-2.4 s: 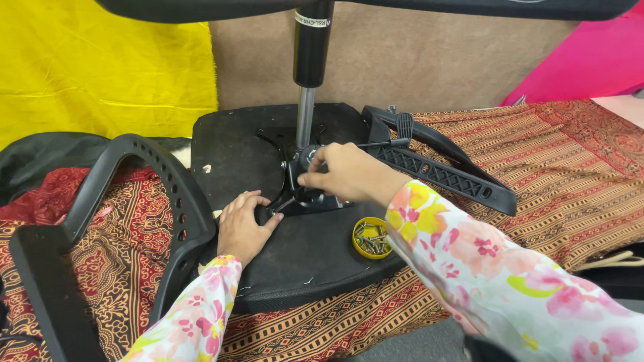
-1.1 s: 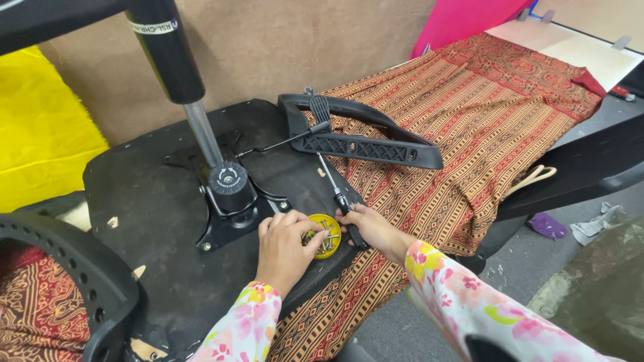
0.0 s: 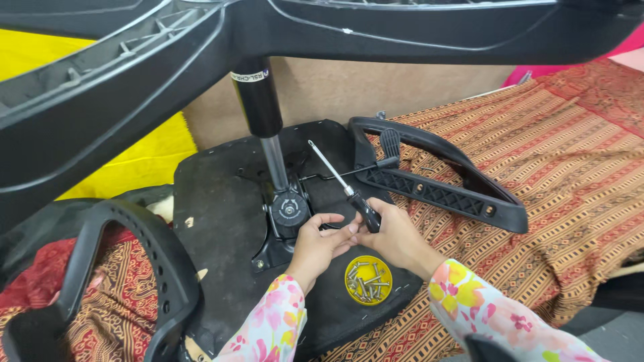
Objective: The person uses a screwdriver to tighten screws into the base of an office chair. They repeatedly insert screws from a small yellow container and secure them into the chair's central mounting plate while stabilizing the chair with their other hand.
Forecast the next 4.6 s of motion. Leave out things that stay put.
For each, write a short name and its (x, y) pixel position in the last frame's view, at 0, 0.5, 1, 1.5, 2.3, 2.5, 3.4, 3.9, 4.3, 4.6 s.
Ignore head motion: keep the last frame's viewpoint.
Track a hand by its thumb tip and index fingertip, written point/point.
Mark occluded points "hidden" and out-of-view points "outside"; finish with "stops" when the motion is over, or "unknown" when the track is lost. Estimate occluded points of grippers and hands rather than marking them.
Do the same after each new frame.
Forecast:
black-handled screwdriver: (351, 194) (343, 141) (317, 127) (315, 138) (318, 140) (316, 144) (333, 141) (332, 131) stops
silver screw: (357, 233) (333, 179) hidden hidden hidden hidden hidden hidden hidden (307, 153)
left hand: (351, 227)/(341, 220) (317, 208)/(310, 210) (288, 169)/(263, 160) (297, 161)/(281, 160) (300, 164)/(282, 163) (300, 163)/(282, 164) (301, 168)/(282, 163) (295, 160)/(279, 151) (299, 165)/(282, 159) (298, 172)/(283, 164)
right hand: (354, 238)/(360, 226) (339, 181)/(347, 170) (318, 155)/(324, 145) (314, 150)/(317, 142) (314, 151)/(321, 147) (315, 153)/(322, 146) (321, 160)/(328, 154) (317, 156)/(327, 145) (321, 156)/(329, 150) (322, 155)/(329, 151)

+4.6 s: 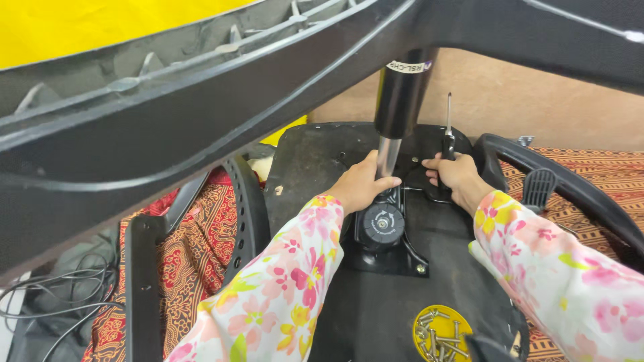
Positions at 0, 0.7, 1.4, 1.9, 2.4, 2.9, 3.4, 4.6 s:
black-handled screwdriver: (448, 141) (465, 144) (447, 127) (451, 126) (454, 125) (448, 129) (438, 123) (428, 123)
left hand: (397, 180)/(381, 165) (349, 233)/(333, 205) stops
right hand: (425, 161)/(435, 159) (479, 143)/(497, 122) (453, 118)/(473, 98) (457, 115)/(479, 96) (461, 115)/(483, 96) (455, 112)/(474, 93) (448, 89)/(449, 81) (431, 86)/(437, 88)

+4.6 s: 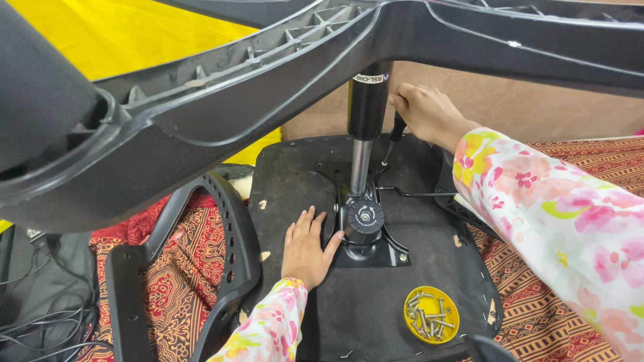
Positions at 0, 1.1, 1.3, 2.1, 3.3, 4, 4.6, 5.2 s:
right hand: (396, 99)/(401, 102) (404, 102)/(398, 88) (399, 107)/(401, 101) (396, 104)/(400, 104) (400, 107)/(396, 94) (396, 105)/(401, 97) (390, 103)/(391, 98) (399, 105)/(395, 100)

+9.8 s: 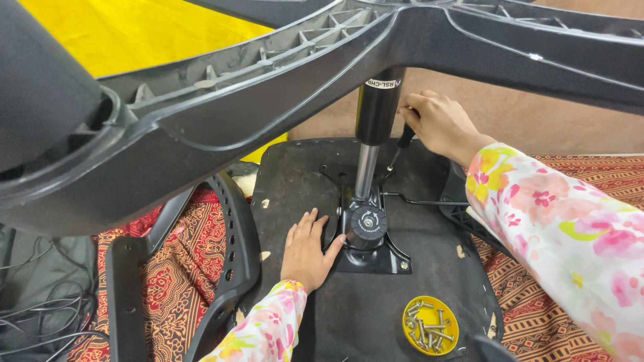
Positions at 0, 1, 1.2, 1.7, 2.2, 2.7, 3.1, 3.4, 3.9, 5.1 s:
right hand: (407, 114)/(407, 108) (408, 115)/(409, 108) (411, 112)/(407, 101) (405, 116)/(400, 104) (410, 113)/(405, 106) (403, 112)/(399, 104) (404, 110)/(402, 107) (407, 117)/(403, 104) (409, 119)/(409, 101) (419, 122)/(414, 111)

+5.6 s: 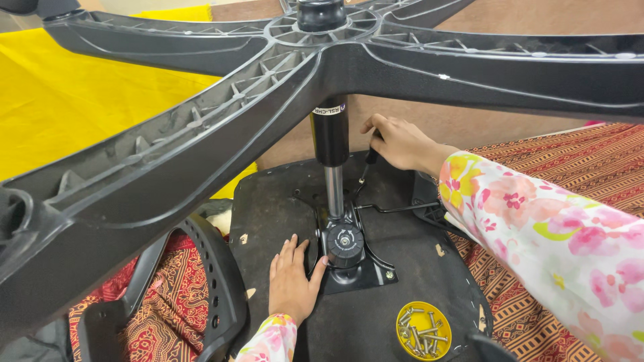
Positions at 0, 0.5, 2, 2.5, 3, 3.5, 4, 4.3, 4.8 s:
right hand: (372, 141)/(367, 132) (367, 137)/(363, 129) (378, 132)/(376, 123) (376, 129)/(378, 124) (364, 131)/(370, 129) (366, 129)/(370, 121) (368, 132)/(372, 120) (372, 134)/(376, 125) (375, 137)/(375, 130)

